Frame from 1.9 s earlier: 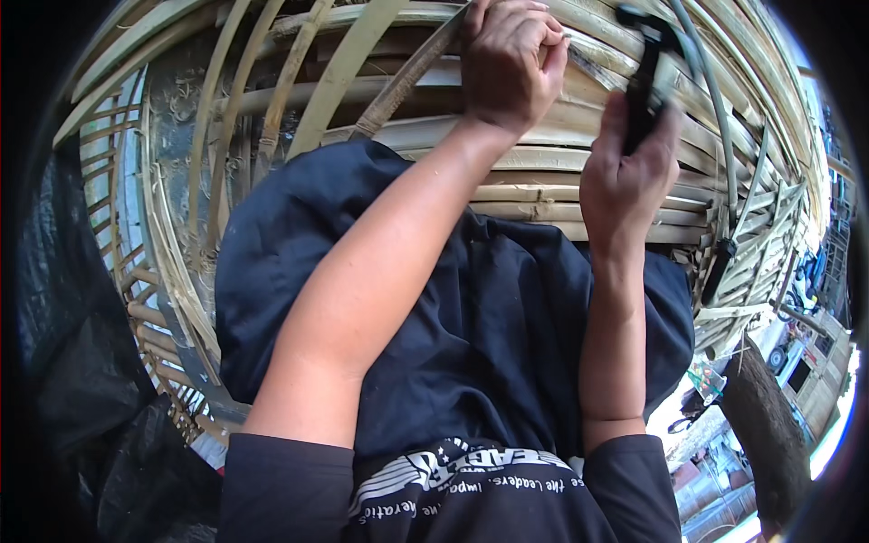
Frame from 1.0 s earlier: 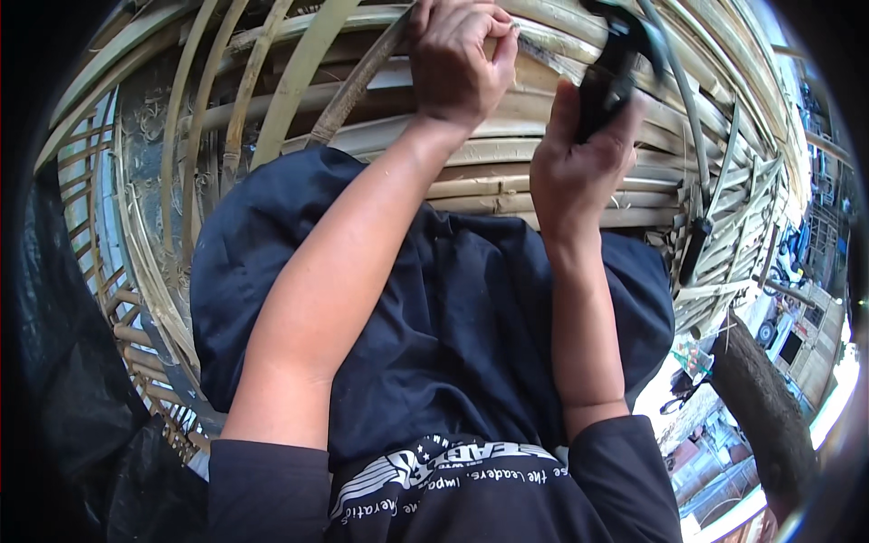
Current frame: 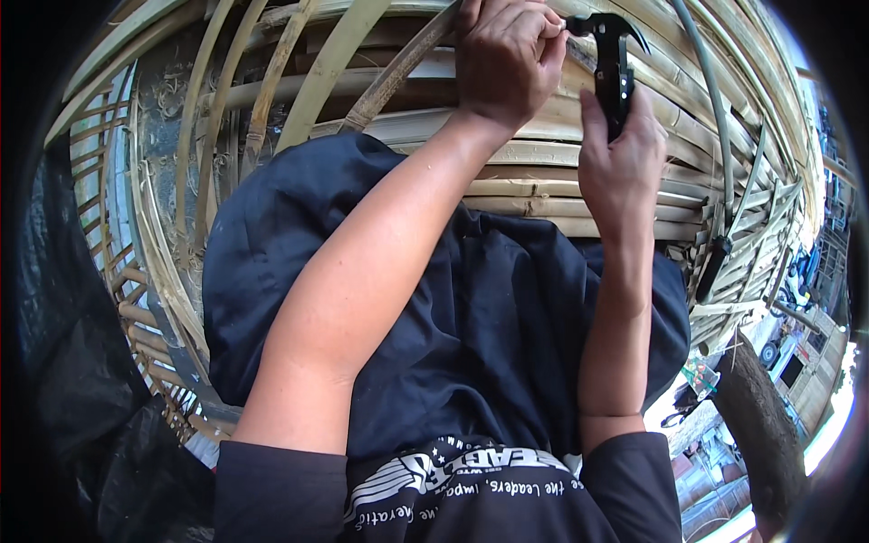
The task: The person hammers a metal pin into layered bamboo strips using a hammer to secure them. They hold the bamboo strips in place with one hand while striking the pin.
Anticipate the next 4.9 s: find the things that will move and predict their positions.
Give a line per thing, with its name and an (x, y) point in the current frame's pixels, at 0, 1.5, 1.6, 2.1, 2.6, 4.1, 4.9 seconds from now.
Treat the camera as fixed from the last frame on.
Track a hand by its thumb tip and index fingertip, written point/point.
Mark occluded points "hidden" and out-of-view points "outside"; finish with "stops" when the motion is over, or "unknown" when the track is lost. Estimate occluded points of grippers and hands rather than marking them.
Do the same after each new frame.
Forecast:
black claw hammer: (612, 71) (606, 71) (650, 84) (683, 87) (607, 67) (649, 78) (663, 94)
right hand: (582, 89)/(605, 94) (593, 83)/(611, 90) (586, 85)/(602, 90) (631, 84)/(650, 95) (610, 80)/(626, 86) (595, 90)/(623, 96) (623, 100)/(631, 111)

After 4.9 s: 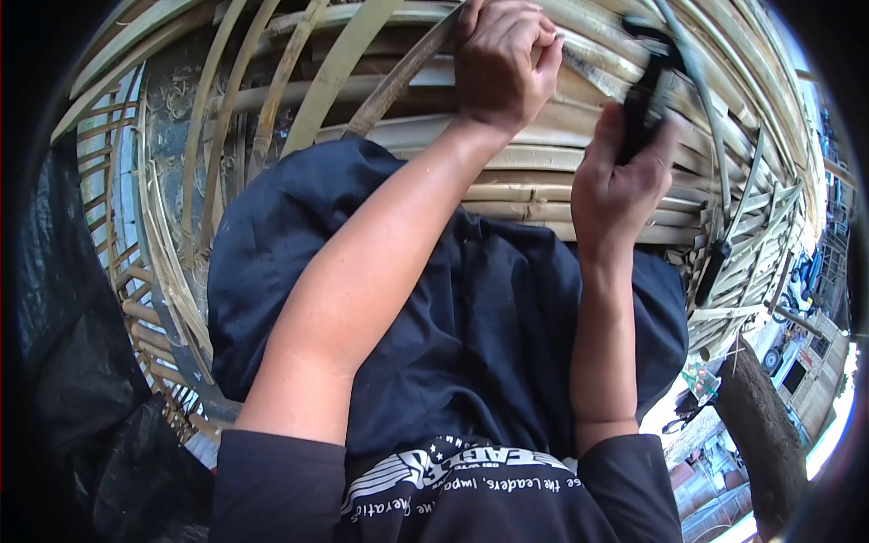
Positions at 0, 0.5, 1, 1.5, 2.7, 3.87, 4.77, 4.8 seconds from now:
black claw hammer: (650, 88) (603, 70) (691, 175) (704, 187) (718, 193) (716, 196) (731, 162) (730, 159)
narrow brown bamboo strip: (396, 79) (396, 79) (396, 79) (374, 68) (306, 30) (392, 44) stops
left hand: (553, 23)/(544, 29) (552, 24)/(543, 29) (526, 38)/outside outside unknown
right hand: (610, 96)/(619, 107) (574, 88)/(596, 98) (663, 187)/(666, 192) (681, 200)/(680, 203) (702, 198)/(696, 189) (706, 200)/(701, 188) (708, 161)/(698, 167) (707, 160)/(698, 166)

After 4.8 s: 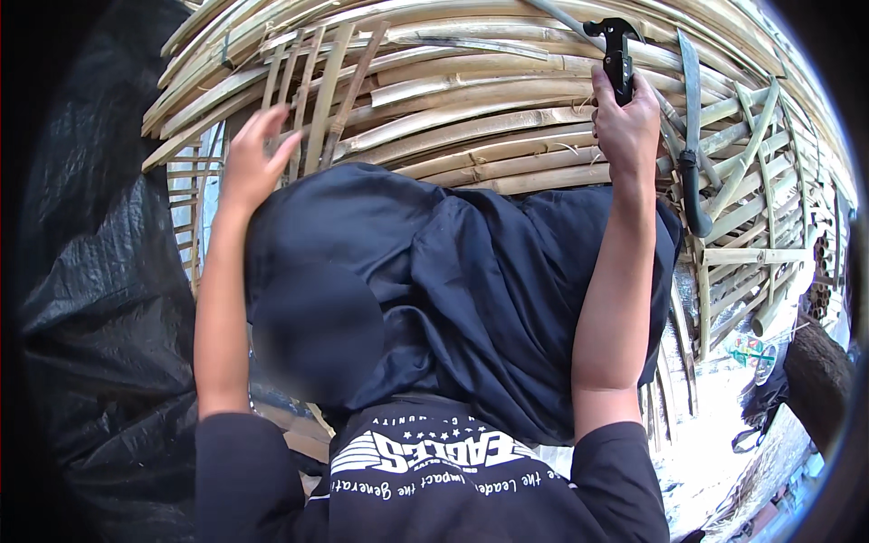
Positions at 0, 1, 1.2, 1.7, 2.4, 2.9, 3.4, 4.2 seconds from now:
black claw hammer: (618, 58) (662, 71) (692, 79) (579, 60) (563, 87) (546, 104) (514, 124) (494, 144)
left hand: (296, 135)/(285, 106) (191, 378)/(193, 361) (192, 363)/(192, 347) (254, 316)/(249, 300) (416, 84)/(400, 52) (436, 77)/(408, 39) (444, 78)/(411, 42) (448, 78)/(407, 36)
right hand: (591, 69)/(601, 84) (622, 83)/(627, 106) (647, 92)/(644, 109) (550, 82)/(565, 97) (537, 92)/(552, 113) (522, 119)/(535, 128) (503, 142)/(509, 148) (482, 161)/(490, 158)

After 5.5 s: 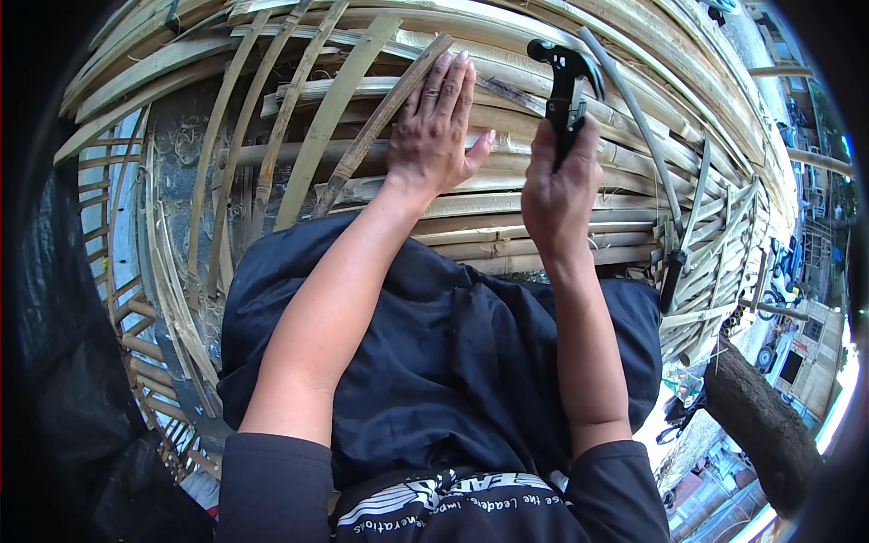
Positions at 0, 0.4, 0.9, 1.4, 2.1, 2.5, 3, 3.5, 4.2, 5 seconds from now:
black claw hammer: (563, 98) (534, 101) (542, 98) (565, 97) (585, 101) (537, 100) (550, 111) (571, 76) (554, 93) (554, 91)
right hand: (538, 122)/(553, 122) (514, 128)/(532, 121) (525, 121)/(543, 120) (537, 123)/(554, 123) (540, 120)/(561, 117) (522, 126)/(538, 121) (530, 135)/(545, 137) (559, 91)/(554, 107) (561, 97)/(543, 108) (571, 95)/(554, 105)

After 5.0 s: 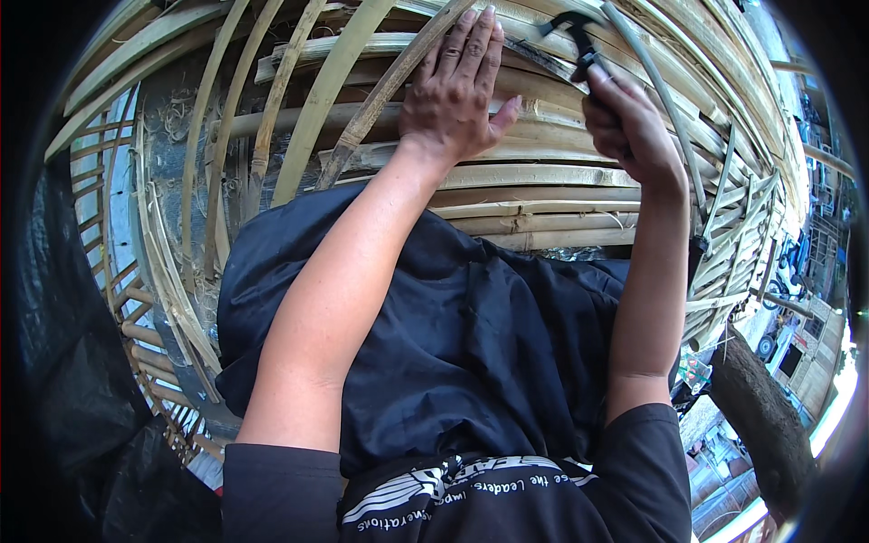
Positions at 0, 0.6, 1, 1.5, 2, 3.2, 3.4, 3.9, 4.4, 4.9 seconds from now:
black claw hammer: (588, 57) (629, 46) (582, 69) (604, 62) (643, 63) (581, 68) (616, 67) (573, 72) (569, 67) (594, 77)
right hand: (607, 63)/(587, 72) (619, 64)/(608, 75) (577, 82)/(591, 85) (588, 75)/(591, 81) (620, 82)/(609, 87) (571, 85)/(581, 86) (588, 80)/(598, 84) (576, 86)/(588, 82) (558, 89)/(573, 93) (573, 97)/(582, 98)

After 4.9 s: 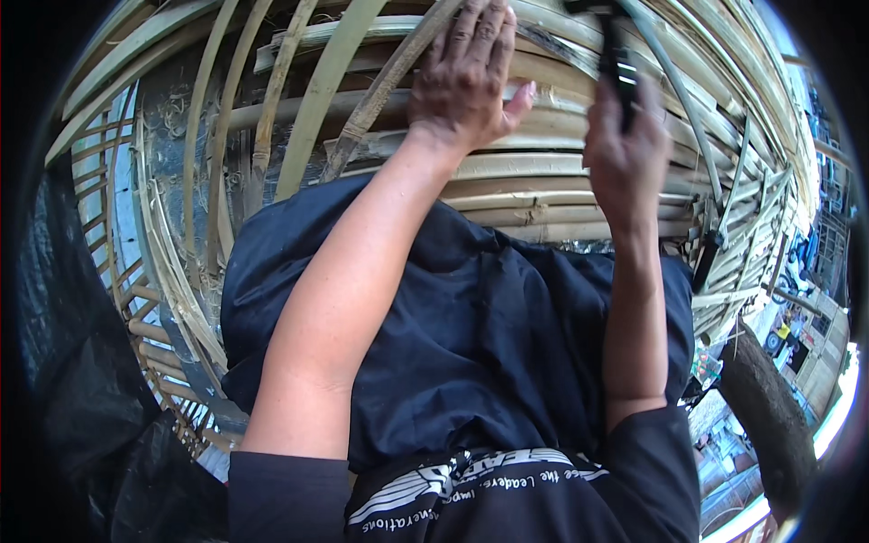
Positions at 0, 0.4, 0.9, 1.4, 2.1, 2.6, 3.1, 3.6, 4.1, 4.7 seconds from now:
black claw hammer: (618, 61) (588, 59) (592, 59) (636, 64) (673, 83) (699, 102) (666, 87) (605, 68) (585, 66) (671, 89)
right hand: (596, 82)/(604, 83) (576, 82)/(585, 87) (576, 79)/(589, 79) (602, 74)/(604, 82) (622, 82)/(623, 97) (620, 89)/(632, 89) (594, 80)/(606, 84) (573, 79)/(595, 77) (573, 89)/(592, 88) (592, 78)/(599, 86)

